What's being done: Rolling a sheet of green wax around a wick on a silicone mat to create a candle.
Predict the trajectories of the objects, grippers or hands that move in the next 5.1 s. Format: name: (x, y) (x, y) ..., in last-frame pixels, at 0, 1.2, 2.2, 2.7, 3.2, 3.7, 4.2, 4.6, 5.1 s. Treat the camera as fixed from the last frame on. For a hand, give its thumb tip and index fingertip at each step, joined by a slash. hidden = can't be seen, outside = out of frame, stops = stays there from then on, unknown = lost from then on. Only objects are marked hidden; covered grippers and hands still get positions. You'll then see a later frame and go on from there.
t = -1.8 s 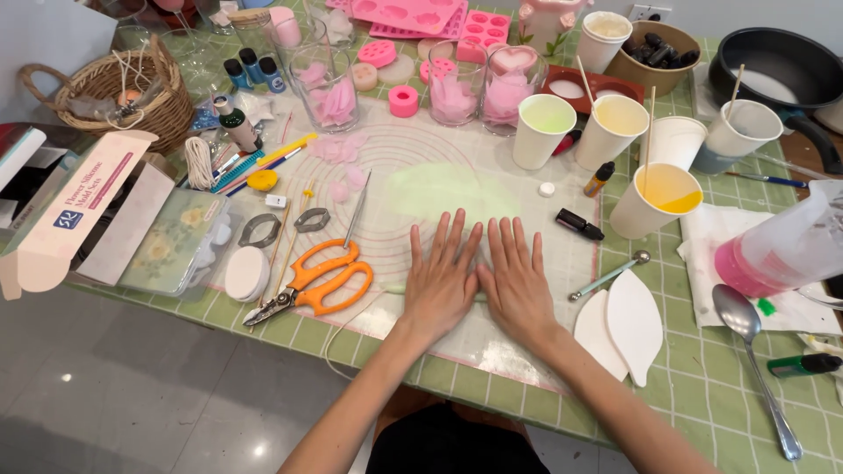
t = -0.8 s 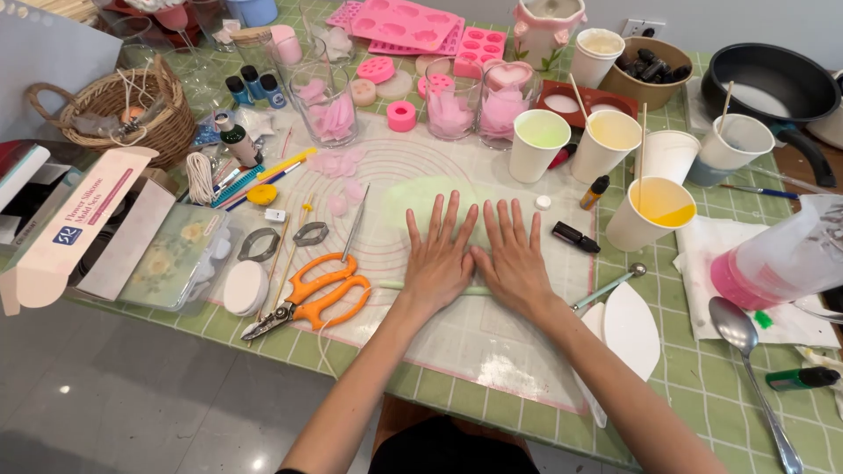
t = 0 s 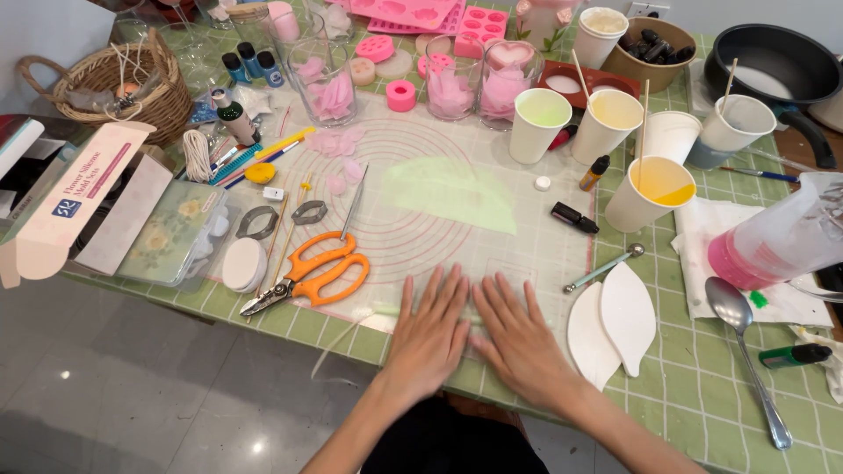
green wax roll with wick: (469, 325) (459, 317) (472, 304) (474, 274) (463, 294) (473, 267) (463, 299) (465, 286) (469, 266)
left hand: (467, 324)/(462, 279) (468, 325)/(461, 279) (475, 294)/(477, 244) (482, 236)/(479, 193) (452, 262)/(434, 211) (501, 226)/(488, 177) (488, 282)/(460, 223) (462, 250)/(441, 200) (460, 214)/(444, 168)
right hand: (472, 340)/(479, 286) (463, 352)/(468, 291) (464, 329)/(482, 257) (478, 248)/(496, 200) (599, 258)/(616, 202) (614, 251)/(640, 187) (575, 264)/(593, 205) (513, 283)/(529, 230) (487, 255)/(504, 209)

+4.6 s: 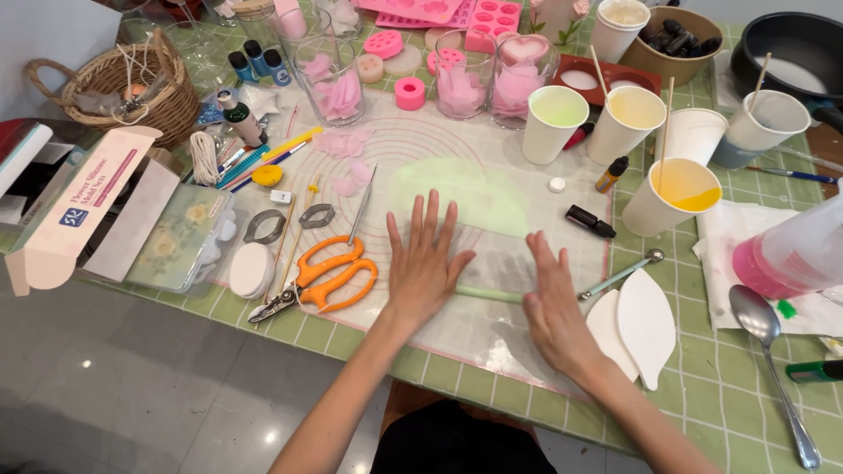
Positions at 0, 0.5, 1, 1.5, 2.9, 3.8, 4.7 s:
green wax roll with wick: (474, 291) (478, 270) (483, 259) (487, 265) stops
left hand: (472, 254)/(450, 202) (470, 216)/(453, 169) (503, 219)/(490, 170) (506, 237)/(498, 185) (535, 266)/(526, 208) (511, 225)/(490, 175) (512, 216)/(490, 169)
right hand: (524, 291)/(542, 234) (498, 258)/(515, 211) (514, 243)/(535, 197) (534, 233)/(558, 184) (560, 232)/(586, 187) (538, 239)/(562, 191) (530, 240)/(557, 195)

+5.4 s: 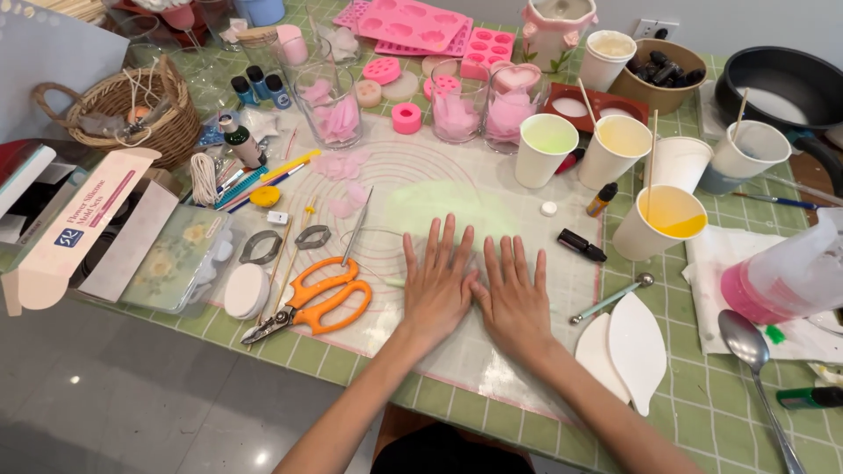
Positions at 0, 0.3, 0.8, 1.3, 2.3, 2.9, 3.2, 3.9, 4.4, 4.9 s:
left hand: (476, 273)/(469, 227) (472, 272)/(467, 223) (450, 235)/(434, 194) (447, 252)/(433, 211) (419, 245)/(400, 207) (376, 209)/(344, 171) (454, 269)/(432, 227) (455, 258)/(435, 219) (459, 235)/(434, 189) (488, 255)/(472, 210)
right hand: (476, 280)/(491, 236) (476, 280)/(493, 238) (469, 246)/(492, 205) (459, 263)/(479, 221) (431, 265)/(449, 223) (495, 225)/(521, 183) (473, 271)/(498, 227) (473, 262)/(496, 221) (628, 226)/(676, 183) (566, 245)/(601, 203)

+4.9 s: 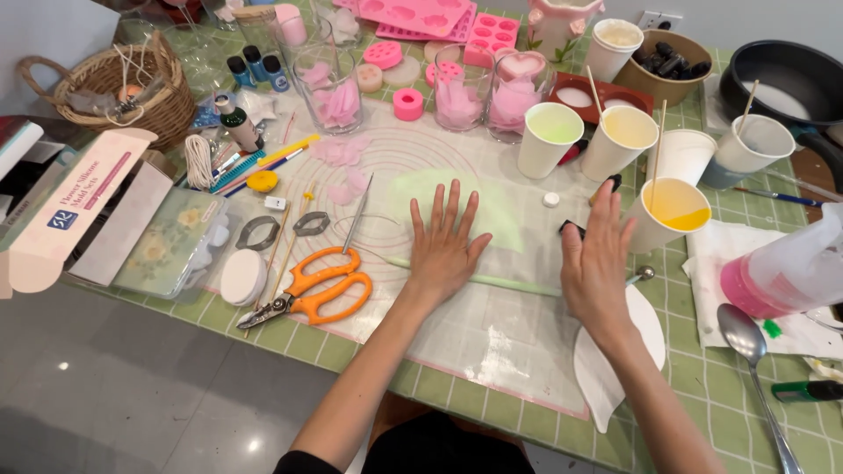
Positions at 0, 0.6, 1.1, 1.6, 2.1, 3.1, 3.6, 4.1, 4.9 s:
green wax roll with wick: (477, 278) (474, 301) (486, 289) (486, 278) (482, 283) (473, 290) (496, 277) (489, 286) (517, 307)
left hand: (488, 238)/(474, 192) (485, 279)/(472, 229) (495, 253)/(480, 204) (515, 216)/(491, 170) (509, 245)/(491, 198) (505, 263)/(490, 214) (518, 239)/(502, 193) (515, 256)/(500, 209) (673, 127)/(665, 92)
right hand: (568, 228)/(606, 187) (558, 239)/(590, 195) (540, 253)/(574, 210) (550, 246)/(586, 202) (558, 249)/(592, 205) (561, 243)/(596, 200) (538, 254)/(569, 212) (539, 258)/(571, 214) outside

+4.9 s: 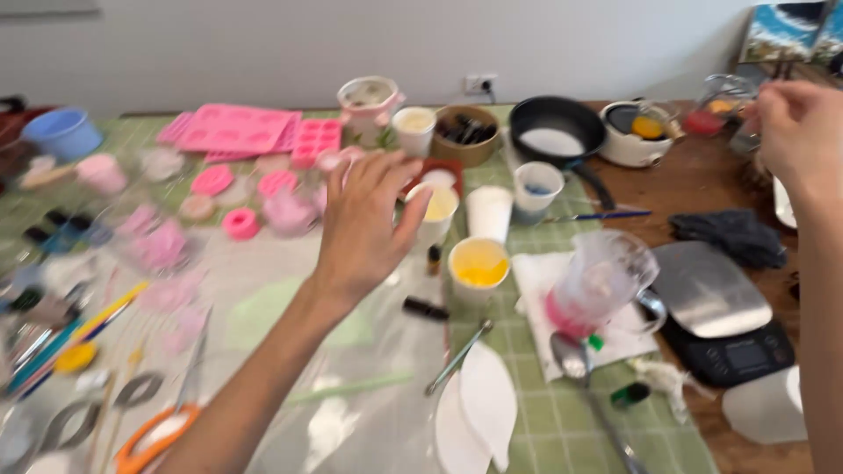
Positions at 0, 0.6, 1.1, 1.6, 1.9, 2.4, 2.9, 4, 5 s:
black saucepan: (555, 130) (555, 130) (598, 96) (598, 67) (640, 48) (628, 27) (600, 16) (654, 9) (656, 22)
small glass cup of yellow wax with wooden handle: (648, 122) (648, 122) (728, 81) (746, 68) (741, 83) (650, 140) (576, 193) stops
white paper tissue: hidden hidden hidden hidden (603, 78) hidden hidden (574, 78) (682, 134)
left hand: (428, 196)/(417, 168) (658, 157)/(630, 165) (643, 156)/(627, 160) (621, 132)/(616, 133) (634, 102)/(625, 108) (611, 85)/(602, 90) (575, 80)/(573, 85) (617, 65)/(603, 76) (632, 75)/(622, 79)
right hand: (763, 108)/(749, 110) (747, 112)/(705, 136) (752, 91)/(734, 110) (778, 79)/(765, 100) (780, 99)/(764, 121) (687, 155)/(678, 180) (610, 209)/(615, 233) (592, 107)/(586, 106) (699, 131)/(689, 126)

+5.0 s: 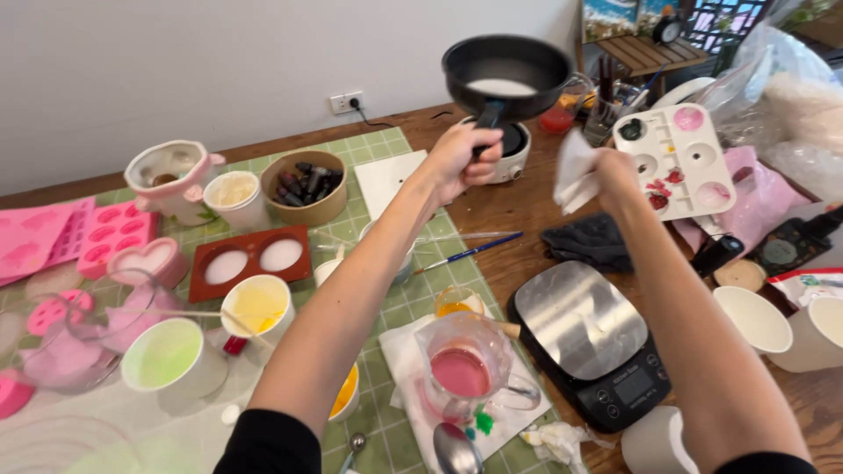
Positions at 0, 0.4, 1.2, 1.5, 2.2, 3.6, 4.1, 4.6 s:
black saucepan: (506, 75) (518, 98) (475, 114) (449, 120) (449, 120) (449, 120) (449, 120) hidden
white paper tissue: (574, 171) (627, 144) (497, 110) (421, 111) (362, 221) stops
left hand: (498, 133)/(486, 141) (498, 164)/(486, 174) (484, 156)/(489, 185) (454, 183)/(458, 179) (338, 172)/(352, 173) (430, 182)/(441, 184) (284, 154)/(304, 148) (116, 448)/(71, 425)
right hand: (591, 159)/(580, 155) (642, 153)/(634, 134) (513, 109)/(508, 101) (426, 127)/(415, 120) (381, 181)/(372, 195) (524, 172)/(535, 167) unknown

